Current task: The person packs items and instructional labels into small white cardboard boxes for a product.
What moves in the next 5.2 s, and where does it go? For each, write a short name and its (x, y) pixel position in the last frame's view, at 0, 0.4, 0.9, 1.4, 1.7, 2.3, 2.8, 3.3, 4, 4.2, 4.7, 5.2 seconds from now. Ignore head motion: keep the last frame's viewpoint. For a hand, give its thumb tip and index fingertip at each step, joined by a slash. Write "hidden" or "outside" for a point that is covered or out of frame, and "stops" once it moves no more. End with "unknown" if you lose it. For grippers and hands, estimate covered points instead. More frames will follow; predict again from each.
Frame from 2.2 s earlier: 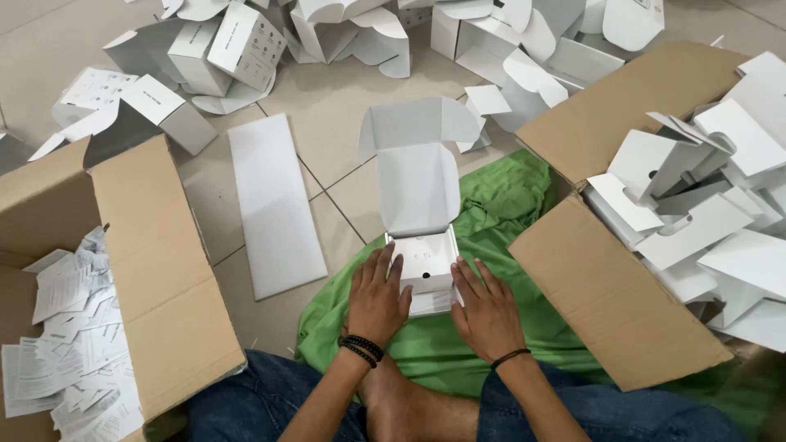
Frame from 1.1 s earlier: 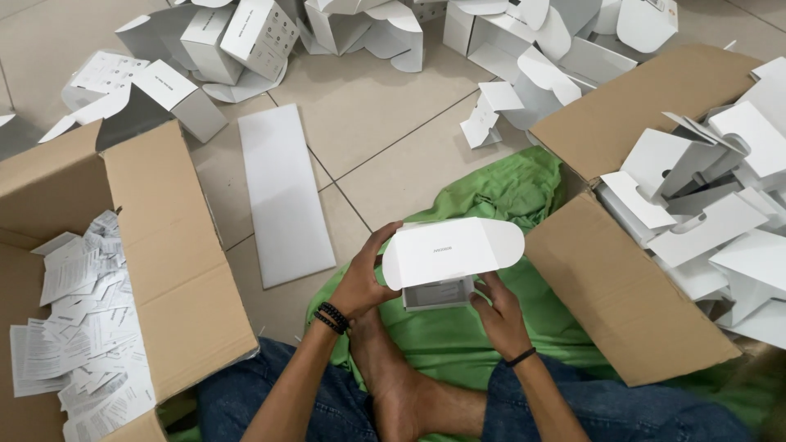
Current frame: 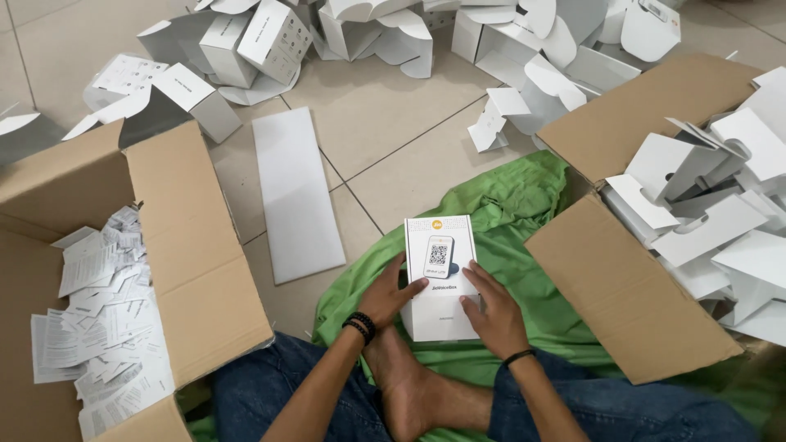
white product box with hinged lid: (441, 276) (429, 265) outside hidden hidden hidden hidden hidden hidden hidden hidden hidden
white product box with hinged lid: (398, 42) (398, 42) (398, 42) (398, 42) (398, 42) (398, 42) (405, 25) (456, 66) (432, 279) (454, 265) (467, 254) (480, 287)
left hand: (423, 277)/(397, 248) (405, 252)/(389, 226) (0, 31)/outside (374, 206)/(354, 174) (404, 234)/(393, 209) (455, 123)/(449, 110) (458, 70)/(434, 42) (419, 103)/(423, 72) (377, 177)/(386, 171) (366, 167)/(354, 138) (436, 267)/(427, 255) (452, 277)/(424, 240)

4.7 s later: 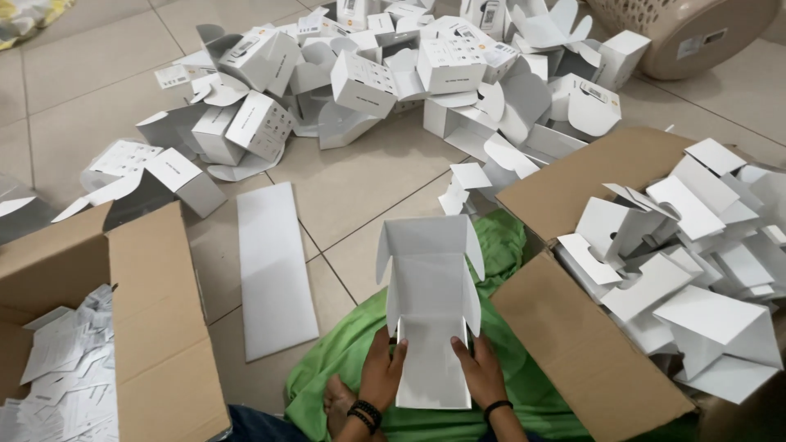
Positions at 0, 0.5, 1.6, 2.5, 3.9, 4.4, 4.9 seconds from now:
white product box with hinged lid: (434, 327) (446, 364) (436, 324) stops
white leaflet with round Jio logo: outside outside outside (157, 435) (418, 372) stops
white card with QR code: hidden hidden hidden hidden hidden (42, 414) (94, 408)
left hand: (405, 340)/(397, 327) (420, 352)/(392, 313) (371, 339)/(347, 300) (147, 421)/(135, 406) (83, 384)/(69, 378) (74, 418)/(43, 421) outside
right hand: (455, 338)/(464, 322) (471, 348)/(487, 320) (376, 296)/(354, 279) outside outside outside (112, 427)/(115, 422)

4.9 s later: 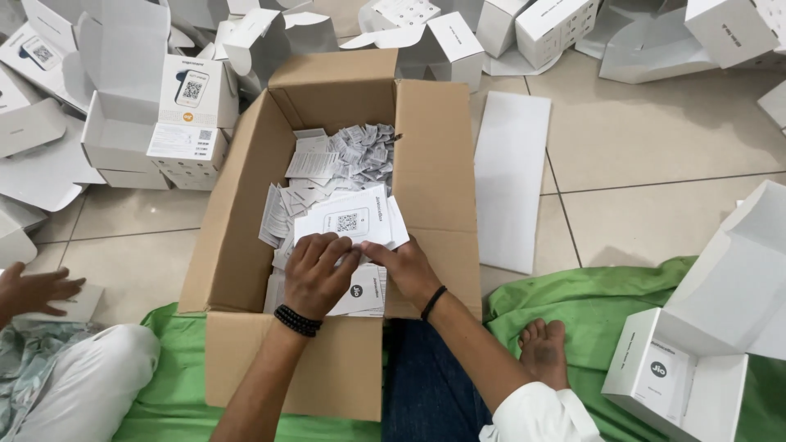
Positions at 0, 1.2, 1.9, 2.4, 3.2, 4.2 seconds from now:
white card with QR code: (348, 222) (453, 248) (696, 362) (645, 364) stops
small white label: hidden hidden hidden hidden (361, 173) (590, 268)
left hand: (351, 254)/(353, 251) (431, 244)/(431, 236) (658, 352)/(660, 318) (564, 244)/(565, 238) (368, 187)/(369, 180) (587, 268)/(581, 264)
right hand: (365, 247)/(361, 244) (463, 257)/(486, 228) (720, 372)/(754, 360) (580, 276)/(598, 249) (350, 269)/(348, 250) (600, 321)/(600, 299)

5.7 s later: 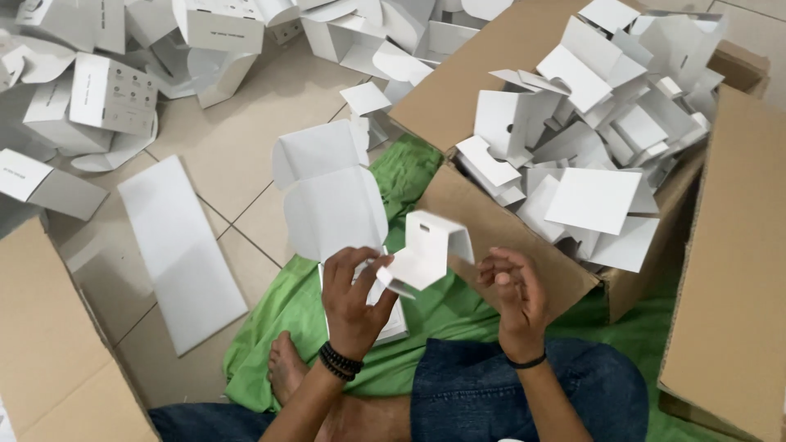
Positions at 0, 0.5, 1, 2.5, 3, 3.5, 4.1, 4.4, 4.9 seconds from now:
folded white cardboard insert with slot: (424, 252) (361, 285) (367, 280) hidden hidden (357, 276) (357, 276) hidden hidden
white cardboard insert with round hole: (504, 122) (504, 122) (504, 122) (501, 117) (510, 130) (404, 231) (376, 293) (378, 285) (374, 291)
left hand: (396, 280)/(390, 257) (356, 324)/(366, 299) (381, 316)/(387, 295) (493, 159)/(487, 140) (500, 127)/(500, 98) (366, 256)/(348, 219) (359, 330)/(327, 276) (358, 323)/(333, 265) (352, 324)/(337, 268)
right hand: (498, 277)/(492, 253) (398, 316)/(395, 287) (404, 312)/(397, 290) (484, 257)/(486, 244) (482, 251)/(481, 239) (460, 274)/(458, 241) (412, 294)/(420, 264) (417, 289)/(424, 262) (408, 301)/(413, 270)

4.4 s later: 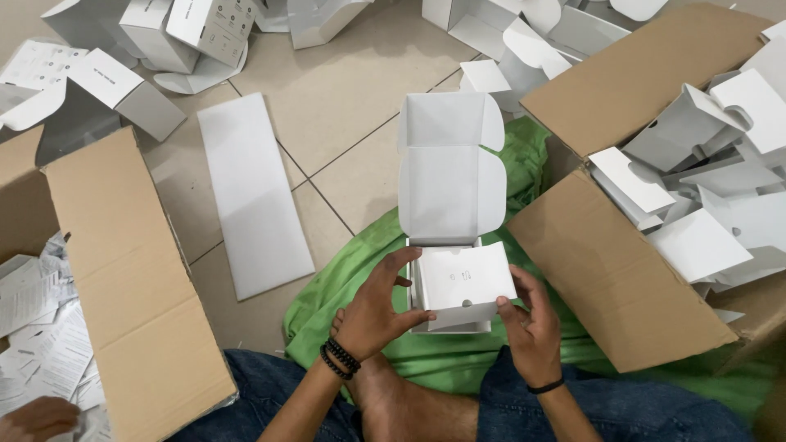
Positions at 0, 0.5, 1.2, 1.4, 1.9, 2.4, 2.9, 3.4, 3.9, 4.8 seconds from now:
white product box with hinged lid: (446, 246) (446, 246) (446, 246) (455, 252) (450, 253) (444, 258) (442, 256) (439, 251) (450, 258) (446, 280)
white cardboard insert with round hole: (464, 285) (455, 289) (450, 286) (454, 286) (452, 285) (448, 293) (446, 281) (441, 270) (445, 272) hidden
left hand: (434, 320)/(418, 251) (418, 315)/(416, 254) (429, 312)/(427, 255) (460, 312)/(457, 257) (465, 311)/(457, 266) (455, 325)/(460, 280) (444, 306)/(446, 276) (397, 223)/(372, 195) (409, 256)/(407, 222) (388, 265)/(404, 228)
right hand: (500, 298)/(510, 269) (488, 308)/(502, 277) (485, 307)/(490, 272) (487, 307)/(490, 275) (487, 309)/(486, 279) (485, 324)/(480, 295) (482, 324)/(482, 301) (497, 258)/(504, 229) (486, 269)/(493, 237) (481, 292)/(489, 288)

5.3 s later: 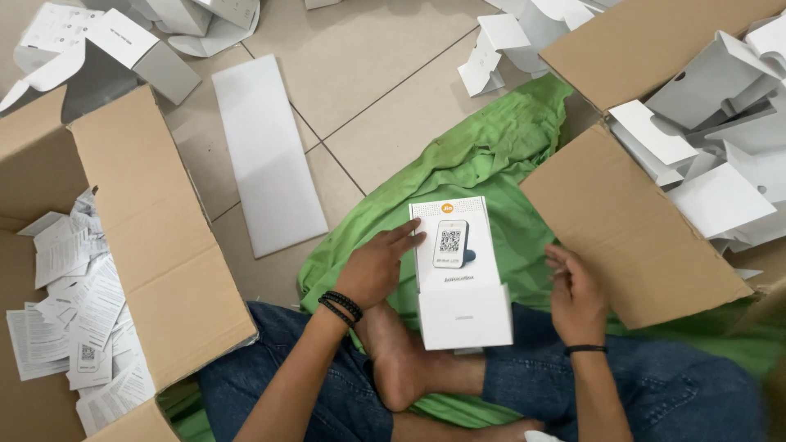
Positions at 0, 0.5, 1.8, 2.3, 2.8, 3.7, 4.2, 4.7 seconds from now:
white product box with hinged lid: (138, 58) (138, 58) (138, 58) (138, 58) (138, 58) (227, 5) (452, 177) (451, 197)
left hand: (394, 262)/(423, 234) (444, 267)/(432, 239) outside (173, 200)/(158, 179) (200, 151)/(191, 136) (280, 59)/(265, 68) (499, 255)/(482, 246) (449, 287)/(438, 263)
right hand: (552, 277)/(544, 248) (482, 278)/(494, 248) unknown

